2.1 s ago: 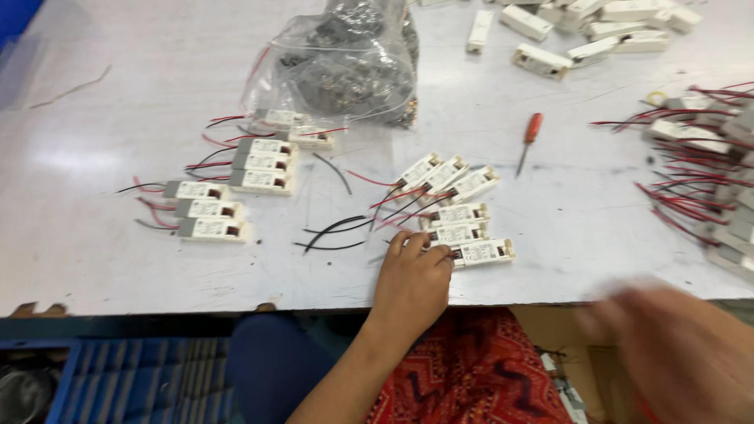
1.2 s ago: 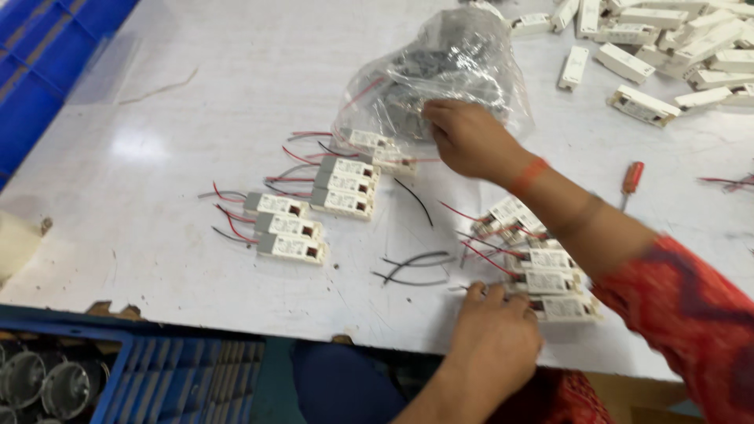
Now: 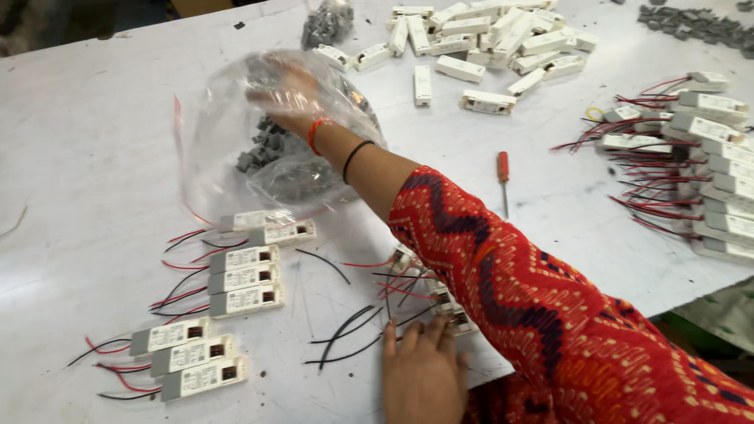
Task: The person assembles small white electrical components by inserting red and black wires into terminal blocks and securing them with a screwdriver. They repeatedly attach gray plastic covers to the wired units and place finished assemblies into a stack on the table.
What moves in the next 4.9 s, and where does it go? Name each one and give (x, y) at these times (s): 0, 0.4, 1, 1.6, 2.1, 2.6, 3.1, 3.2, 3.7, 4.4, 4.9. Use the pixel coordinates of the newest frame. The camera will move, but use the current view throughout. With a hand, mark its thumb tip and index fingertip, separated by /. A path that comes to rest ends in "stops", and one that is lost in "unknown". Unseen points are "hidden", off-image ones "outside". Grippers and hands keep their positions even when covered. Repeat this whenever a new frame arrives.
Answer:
clear plastic bag of gray covers: (283, 135) (330, 171) stops
white wired driver module: (459, 323) (487, 321) (494, 320) (501, 320) (499, 328) (497, 334) (497, 332) (496, 332) (490, 339) (489, 343) (499, 350)
handful of gray plastic covers: (273, 104) (429, 234) (572, 219) (571, 210) stops
gray plastic cover: hidden hidden hidden (608, 245) (527, 302) (489, 334) (483, 338) (483, 338) (476, 345) (475, 348) (487, 361)
left hand: (461, 356)/(445, 324) (452, 331)/(445, 330) (463, 342)/(457, 335) (465, 346)/(461, 340) (466, 345)/(466, 345) (467, 345)/(464, 341) (469, 349)/(463, 334) (475, 355)/(461, 328) (467, 360)/(455, 312) (485, 368)/(464, 338) (485, 373)/(473, 344)
right hand: (247, 90)/(255, 59) (439, 248)/(428, 221) (597, 226)/(596, 204) (602, 245)/(616, 230) (535, 316)/(524, 287) (507, 352)/(485, 332) (506, 355)/(487, 337) (506, 356)/(486, 339) (496, 361)/(481, 346) (497, 366)/(486, 359) (498, 370)/(481, 335)

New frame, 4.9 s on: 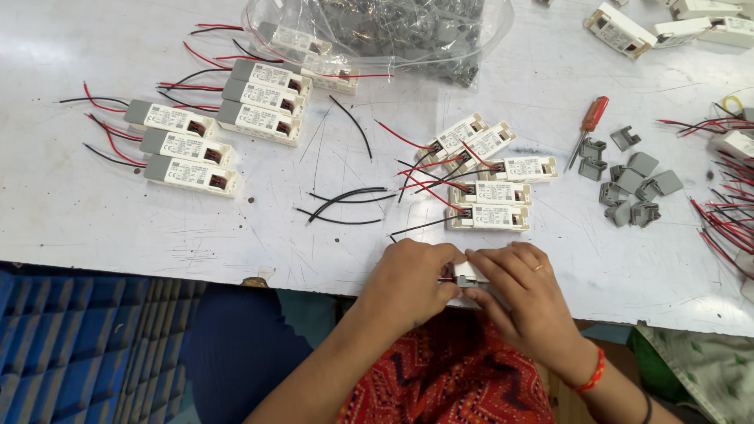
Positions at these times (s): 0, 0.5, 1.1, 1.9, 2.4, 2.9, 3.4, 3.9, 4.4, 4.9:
white wired driver module: (483, 274) (485, 271) (490, 266) (485, 255) (487, 278) (502, 282) (510, 281) (481, 276) (95, 250) (113, 202)
white wired driver with gray cap: (328, 74) (328, 74) (328, 74) (328, 74) (328, 74) (328, 74) (328, 74) (328, 74) (328, 74) (278, 55)
gray plastic cover: (467, 280) (469, 278) (469, 273) (468, 265) (501, 274) (525, 268) (380, 257) (231, 245) (79, 232) (115, 195)
left hand: (459, 290)/(459, 261) (456, 287)/(460, 259) (458, 283)/(461, 255) (463, 277)/(460, 252) (506, 310)/(470, 224) (501, 309)/(474, 286) (497, 308)/(475, 280) (487, 288)/(458, 268) (154, 231)/(84, 225) (188, 220)/(137, 186)
right hand: (473, 293)/(473, 253) (475, 288)/(474, 253) (478, 287)/(478, 249) (476, 279)/(475, 247) (523, 280)/(481, 258) (585, 191)/(526, 248) (593, 189)/(533, 245) (523, 184)/(495, 218) (330, 130)/(310, 121) (281, 66)/(272, 43)

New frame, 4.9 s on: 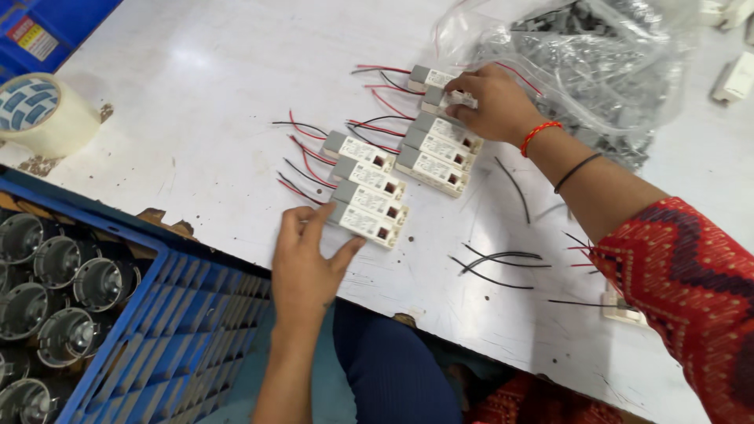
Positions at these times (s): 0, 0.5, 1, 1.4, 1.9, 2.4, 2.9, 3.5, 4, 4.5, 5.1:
white wired driver module: (365, 225) (366, 224) (366, 224) (366, 224) (385, 260) (387, 235) (379, 231) (379, 231) (379, 236) (388, 218) (388, 218)
white wired driver with gray cap: (434, 79) (434, 79) (434, 79) (434, 79) (434, 79) (391, 79) (394, 72) (400, 70) stops
white wired driver with gray cap: (451, 101) (429, 105) (411, 91) (412, 98) (412, 98) (392, 95) (396, 86) stops
white wired driver with gray cap: (450, 133) (430, 126) (405, 109) (409, 117) (409, 117) (395, 113) (397, 103) stops
white wired driver with gray cap: (441, 150) (427, 145) (403, 126) (404, 135) (404, 135) (395, 132) (395, 121) (396, 120) (390, 126) (389, 117) (389, 117)
white wired driver with gray cap: (431, 171) (431, 171) (431, 171) (432, 163) (391, 148) (391, 148) (391, 148) (391, 148) (386, 146) (386, 135) (386, 135)
white wired driver with gray cap: (358, 152) (363, 148) (363, 150) (357, 169) (369, 173) (374, 163) (374, 163) (374, 163) (382, 165) (385, 154) (385, 154)
white wired driver with gray cap: (368, 178) (368, 178) (385, 180) (370, 195) (381, 201) (388, 190) (387, 183) (387, 183) (387, 189) (385, 174) (385, 174)
white wired driver with gray cap: (370, 203) (370, 203) (386, 205) (376, 219) (389, 231) (394, 214) (393, 208) (393, 208) (386, 212) (385, 195) (385, 195)
gray plastic cover: (337, 213) (344, 215) (344, 215) (344, 215) (344, 215) (344, 215) (344, 215) (344, 215) (351, 228) (357, 213) (357, 213)
left hand: (361, 240)/(329, 202) (334, 110)/(319, 91) (371, 166)/(350, 131) (344, 197)/(346, 174) (380, 235)/(348, 176) (417, 258)/(381, 194) (371, 31)/(348, 31) (349, 48)/(353, 27) (317, 140)/(338, 131) (278, 227)/(279, 170) (381, 248)/(337, 192)
right hand: (450, 111)/(447, 90) (457, 81)/(459, 85) (410, 98)/(438, 79) (456, 183)/(465, 156) (450, 121)/(450, 111) (405, 77)/(411, 71) (490, 75)/(452, 78) (499, 77)/(453, 83) (482, 123)/(434, 115) (503, 139)/(448, 127) (648, 262)/(570, 246)

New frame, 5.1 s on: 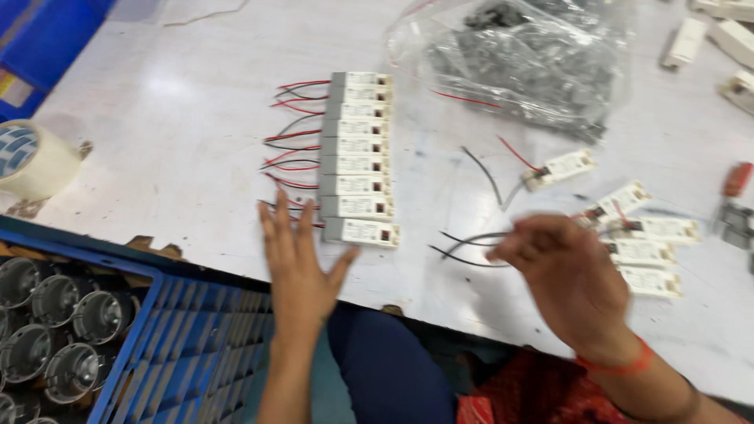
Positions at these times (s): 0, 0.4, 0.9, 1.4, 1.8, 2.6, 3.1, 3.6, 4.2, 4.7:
white wired driver module: (646, 283) (646, 283) (637, 270) (636, 292) (634, 293) (621, 297) (619, 311) (626, 303) (625, 308) (610, 299)
gray plastic cover: hidden hidden outside (641, 291) (620, 290) (603, 292) (601, 314) (606, 305) (651, 311) (639, 304)
left hand: (356, 248)/(306, 198) (507, 248)/(506, 223) (577, 288)/(587, 281) (578, 290)/(592, 288) (583, 290)/(588, 287) (612, 313)/(598, 278) (591, 324)/(595, 292) (611, 318)/(610, 281) (613, 340)/(595, 297) (649, 342)/(613, 298)
right hand: (599, 231)/(528, 225) outside outside (641, 317)/(644, 279) (619, 314)/(619, 283) (613, 317)/(610, 286) (607, 330)/(618, 291) (621, 315)/(623, 288) (730, 233)/(650, 280) (593, 245)/(607, 275)

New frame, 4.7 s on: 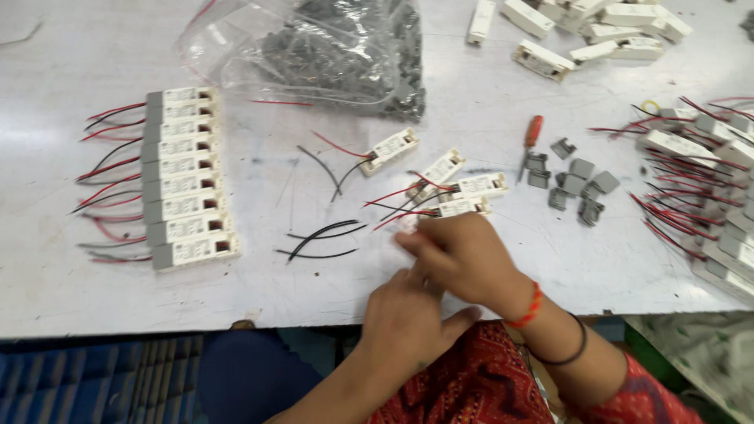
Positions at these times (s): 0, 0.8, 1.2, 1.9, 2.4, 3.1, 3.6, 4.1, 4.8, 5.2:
white wired driver module: (438, 283) (464, 272) stops
white wired driver module: (454, 210) (456, 216) (445, 228) (452, 234) (459, 233) (468, 236) (464, 236) (464, 230) (461, 235) (484, 212)
gray plastic cover: (461, 281) (441, 276) stops
gray plastic cover: hidden (561, 201) (557, 206) (570, 217) (540, 212) (518, 216) (452, 239) (446, 233) (447, 245) (496, 197)
left hand: (473, 313)/(443, 281) (424, 234)/(428, 229) (421, 244)/(423, 240) (415, 245)/(418, 241) (425, 247)/(426, 242) (427, 249)/(431, 246) (430, 245)/(428, 244) (448, 250)/(431, 226) (442, 250)/(437, 228) (461, 237)/(392, 157)
right hand: (408, 239)/(433, 261) (549, 213)/(552, 191) (558, 216)/(554, 196) (569, 219)/(564, 206) (532, 215)/(535, 204) (517, 230)/(513, 203) (454, 257)/(441, 231) (453, 254)/(443, 229) (457, 250)/(446, 221) (507, 199)/(494, 173)

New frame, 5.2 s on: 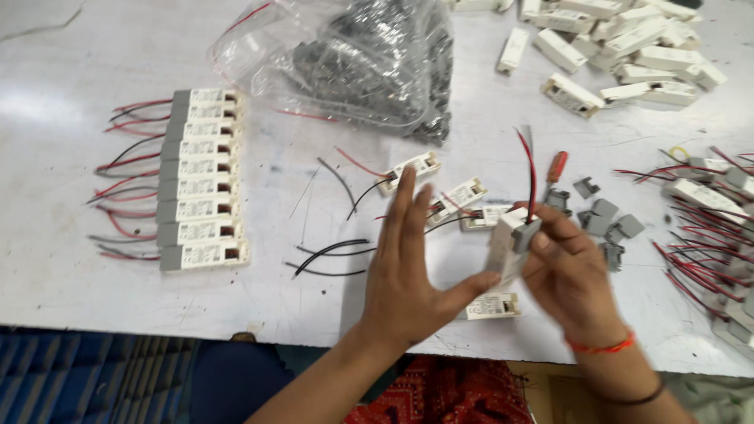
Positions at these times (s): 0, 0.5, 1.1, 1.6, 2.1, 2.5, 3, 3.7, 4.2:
white wired driver module: (485, 306) (485, 306) (485, 306) (485, 306) (485, 306) (485, 306) (485, 306) (355, 211) (196, 125)
white wired driver module: (511, 247) (511, 304) (500, 282) (492, 277) (491, 283) (482, 256) (482, 305) (377, 185) (190, 105)
gray plastic cover: (462, 309) (462, 309) (462, 309) (462, 309) (462, 309) (462, 309) (462, 309) (337, 205) (162, 123)
gray plastic cover: (525, 234) (533, 299) (522, 273) (517, 266) (498, 281) (482, 293) (462, 308) (352, 175) (166, 104)
left hand: (490, 274)/(432, 186) (481, 323)/(479, 288) (471, 312)/(468, 272) (479, 310)/(462, 287) (461, 303)/(459, 274) (469, 287)/(451, 254) (405, 244)/(401, 234) (453, 395)/(441, 344) (424, 388)/(421, 357)
right hand: (538, 238)/(527, 210) (561, 213)/(548, 267) (594, 186)/(534, 245) (582, 190)/(524, 244) (580, 182)/(534, 242) (490, 175)/(481, 231) (459, 279)/(458, 256) (380, 235)/(388, 164) (210, 140)/(216, 99)

